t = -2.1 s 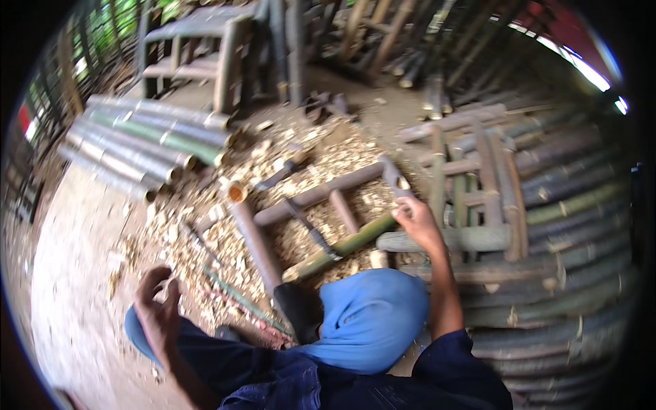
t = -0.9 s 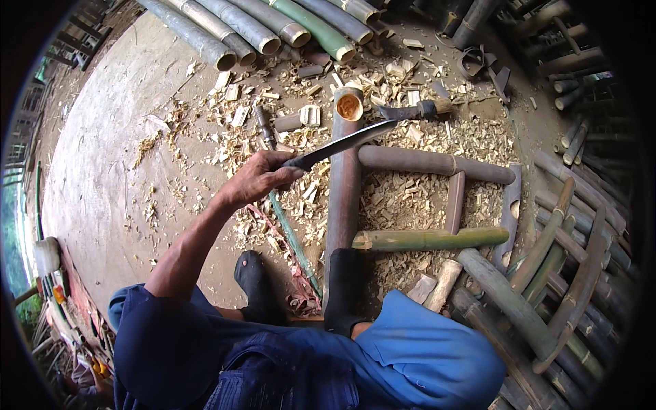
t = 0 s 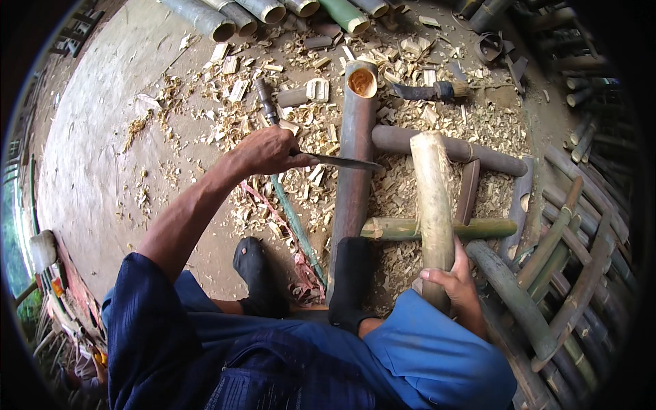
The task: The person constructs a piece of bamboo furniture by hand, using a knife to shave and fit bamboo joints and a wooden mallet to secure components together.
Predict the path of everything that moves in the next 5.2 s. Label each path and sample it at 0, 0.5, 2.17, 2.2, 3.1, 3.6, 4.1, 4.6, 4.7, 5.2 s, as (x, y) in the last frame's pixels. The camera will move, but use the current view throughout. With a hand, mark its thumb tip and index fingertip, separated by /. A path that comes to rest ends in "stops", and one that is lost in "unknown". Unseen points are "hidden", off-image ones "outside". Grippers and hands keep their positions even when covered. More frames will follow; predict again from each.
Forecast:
long knife with dark handle: (330, 161) (331, 159) (319, 164) (319, 164) (313, 210) (317, 209) (313, 207) (312, 202) (313, 204) (318, 200)
pale wooden club mallet: (436, 220) (431, 205) (396, 164) (398, 156) (430, 182) (386, 251) (388, 237) (399, 209) (391, 224) (384, 253)
left hand: (314, 165)/(281, 162) (315, 164)/(285, 160) (309, 173)/(287, 173) (306, 174)/(284, 175) (291, 211)/(285, 200) (292, 202)/(285, 201) (285, 200)/(282, 198) (287, 193)/(284, 191) (284, 196)/(280, 193) (289, 195)/(286, 191)
right hand: (425, 272)/(438, 230) (427, 263)/(437, 213) (408, 198)/(412, 155) (412, 198)/(417, 148) (425, 220)/(447, 176) (421, 236)/(411, 204) (416, 244)/(408, 216) (417, 218)/(414, 191) (410, 234)/(405, 204) (404, 230)/(397, 219)

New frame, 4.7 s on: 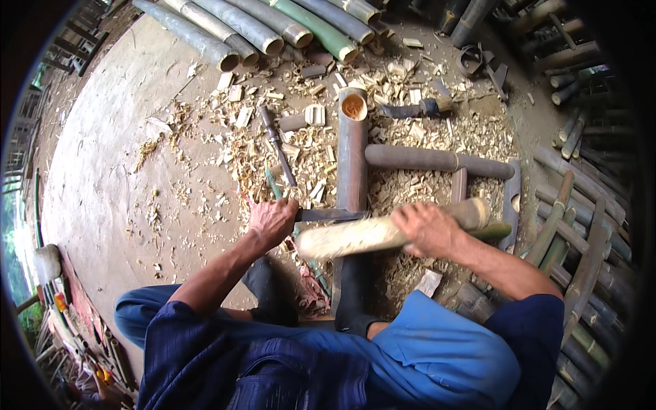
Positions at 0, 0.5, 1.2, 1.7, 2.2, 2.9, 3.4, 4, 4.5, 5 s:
long knife with dark handle: (318, 215) (323, 212) (327, 173) (327, 179) (326, 178) (322, 181) (340, 201) (321, 219) stops
pale wooden club mallet: (390, 231) (384, 256) (439, 178) (429, 164) (431, 116) (396, 186) (433, 187) (411, 195) (391, 221) (374, 268)
left hand: (290, 212)/(286, 209) (295, 211)/(292, 207) (316, 178)/(294, 178) (312, 184)/(290, 181) (314, 185)/(293, 182) (317, 193)/(295, 194) (314, 200)/(311, 183) (297, 225)/(290, 214) (293, 217)/(286, 215) (289, 217)/(286, 215)
right hand: (408, 242)/(402, 213) (402, 236)/(394, 225) (435, 213)/(442, 179) (419, 217)/(437, 172) (406, 173)/(432, 133) (400, 218)/(404, 174) (434, 208)/(422, 194) (410, 229)/(411, 194) (414, 229)/(398, 202) (401, 258)/(385, 238)

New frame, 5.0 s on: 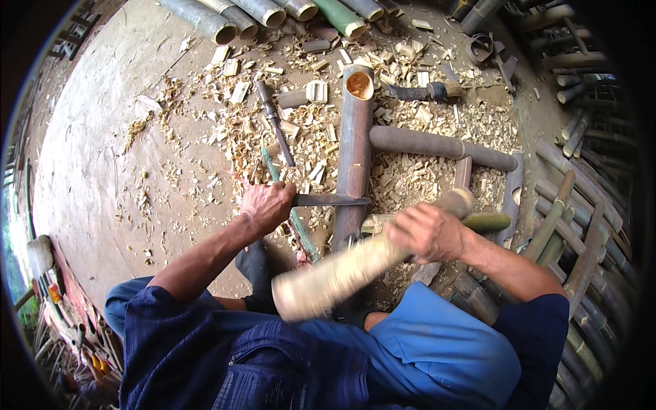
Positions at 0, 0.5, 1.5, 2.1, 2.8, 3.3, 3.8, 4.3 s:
long knife with dark handle: (316, 200) (317, 193) (316, 154) (312, 163) (316, 164) (309, 178) (310, 197) (307, 197)
pale wooden club mallet: (374, 256) (394, 203) (409, 184) (398, 198) (399, 151) (406, 164) (401, 173) (386, 207)
left hand: (285, 199)/(281, 198) (287, 193)/(284, 189) (309, 163)/(286, 161) (301, 169)/(280, 167) (301, 170)/(285, 167) (293, 185)/(292, 173) (286, 204)/(282, 195) (276, 195)/(274, 194)
right hand: (402, 247)/(388, 226) (416, 211)/(408, 185) (414, 232)/(431, 192) (398, 220)/(412, 181) (386, 187)/(401, 153) (403, 198)/(411, 156) (398, 203)/(406, 166) (404, 224)/(383, 189)

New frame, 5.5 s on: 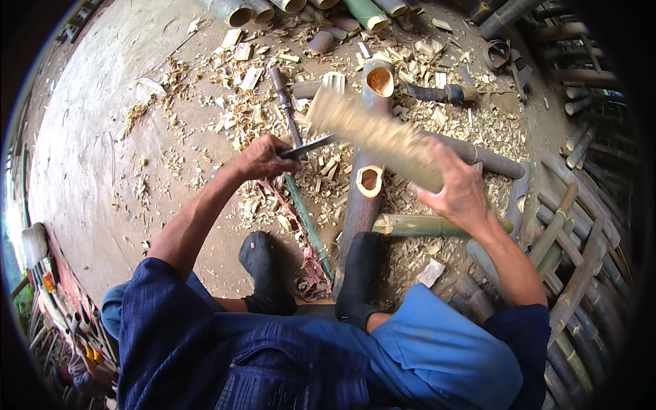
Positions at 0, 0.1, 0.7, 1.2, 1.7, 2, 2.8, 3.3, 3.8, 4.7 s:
long knife with dark handle: (305, 149) (318, 146) (320, 163) (321, 162) (316, 163) (320, 200) (314, 187) (316, 175) (318, 162) (342, 163)
pale wooden club mallet: (405, 156) (426, 134) (412, 174) (407, 178) (395, 194) (414, 178) (393, 200) (389, 171) (405, 174) (444, 194)
left hand: (299, 170)/(296, 166) (300, 161)/(290, 164) (303, 166)/(280, 165) (303, 168)/(278, 165) (304, 166)/(279, 167) (295, 204)/(292, 186) (287, 187)/(282, 183) (292, 166)/(284, 167) (301, 165)/(279, 165) (334, 170)/(303, 171)
right hand: (411, 188)/(423, 145) (419, 175)/(435, 133) (408, 208)/(431, 160) (406, 206)/(426, 154) (394, 212)/(403, 167) (413, 208)/(426, 160) (411, 216)/(393, 181) (401, 186)/(397, 149) (398, 200)/(415, 166) (438, 216)/(458, 181)

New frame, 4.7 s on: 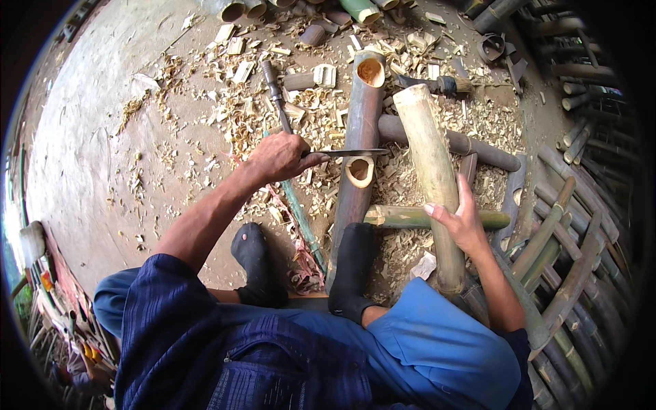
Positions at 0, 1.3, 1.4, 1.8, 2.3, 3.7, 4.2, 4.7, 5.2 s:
long knife with dark handle: (334, 154) (326, 185) (326, 187) (325, 185) (328, 182) (337, 157) (337, 157) (335, 158) (334, 192)
pale wooden club mallet: (438, 184) (439, 202) (430, 202) (402, 201) (393, 226) (447, 195) (442, 218) (455, 211) (445, 206)
left hand: (327, 160)/(296, 162) (305, 191)/(295, 181) (305, 187)/(295, 181) (298, 180)/(293, 178) (297, 180)/(293, 178) (325, 163)/(299, 163) (323, 162)/(299, 160) (322, 163)/(295, 162) (312, 189)/(315, 173)
right hand: (431, 207)/(452, 172) (430, 229)/(448, 187) (424, 232)/(437, 188) (418, 216)/(403, 183) (416, 220)/(401, 193) (436, 226)/(453, 191) (435, 232)/(450, 200) (445, 233)/(461, 200) (439, 236)/(459, 200)

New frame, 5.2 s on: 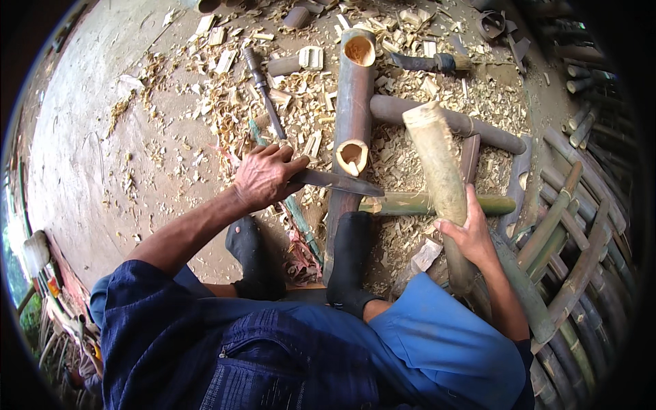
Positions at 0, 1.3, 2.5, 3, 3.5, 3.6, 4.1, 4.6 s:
long knife with dark handle: (326, 180) (323, 177) (339, 137) (329, 148) (324, 172) (314, 146) (305, 143) (295, 163)
pale wooden club mallet: (446, 193) (385, 228) (464, 119) (443, 204) (440, 180) (434, 174) (399, 177) (367, 190)
left hand: (302, 178)/(305, 162) (291, 177)/(288, 174) (318, 149)/(300, 151) (317, 155)/(293, 153) (306, 172)/(278, 162) (299, 155)/(274, 153) (290, 149)/(270, 146) (269, 167)/(282, 144)
right hand: (440, 225)/(461, 186) (417, 230)/(386, 202) (451, 152)/(470, 116) (430, 228)/(453, 185) (428, 208)/(450, 166) (423, 205)/(444, 161) (395, 210)/(409, 161) (396, 206)/(378, 160)

